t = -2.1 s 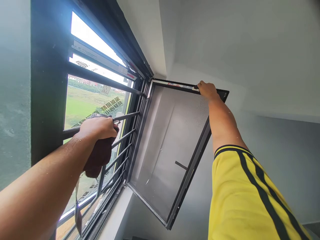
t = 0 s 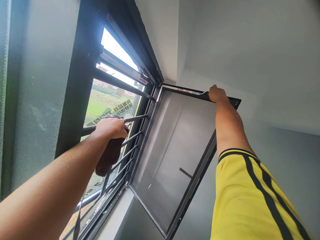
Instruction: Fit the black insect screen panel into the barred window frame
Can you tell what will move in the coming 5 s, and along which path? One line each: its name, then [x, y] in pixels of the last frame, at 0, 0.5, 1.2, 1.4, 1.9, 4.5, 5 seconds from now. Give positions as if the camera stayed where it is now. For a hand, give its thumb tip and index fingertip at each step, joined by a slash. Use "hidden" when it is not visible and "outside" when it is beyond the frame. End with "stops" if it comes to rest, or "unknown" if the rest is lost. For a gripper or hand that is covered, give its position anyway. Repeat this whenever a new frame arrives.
dark brown cloth bunched with tape strips: [110, 151] [110, 150] [111, 150] [112, 149] [112, 150] hidden [118, 126]
printed protective tape strip: [191, 91] [188, 90] [186, 90] [184, 88] hidden hidden hidden
right hand: [211, 93]/[211, 91] [207, 89]/[209, 86] [204, 86]/[205, 88] [204, 86]/[202, 84] unknown

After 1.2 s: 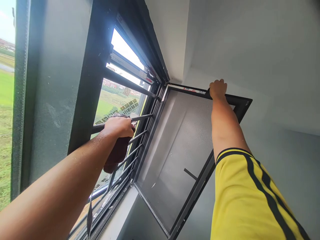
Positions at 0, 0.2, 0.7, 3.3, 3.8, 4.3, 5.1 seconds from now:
black-framed insect screen panel: [182, 153] [182, 153] [182, 153] [180, 151] hidden hidden [178, 130]
dark brown cloth bunched with tape strips: [118, 148] [120, 148] [119, 148] hidden [126, 125] [117, 137] [123, 134]

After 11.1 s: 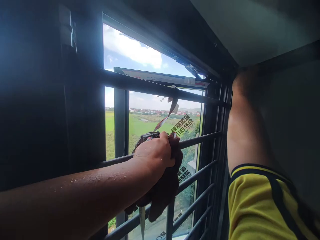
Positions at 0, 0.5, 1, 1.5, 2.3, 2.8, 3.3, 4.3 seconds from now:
dark brown cloth bunched with tape strips: [163, 175] [163, 175] [164, 175] [164, 171] [169, 169] [169, 171] [171, 167] [171, 168]
left hand: [172, 159]/[164, 144] [171, 160]/[163, 144] [173, 159]/[164, 144] [173, 158]/[165, 143] [177, 160]/[171, 140] [179, 155]/[173, 144] stops

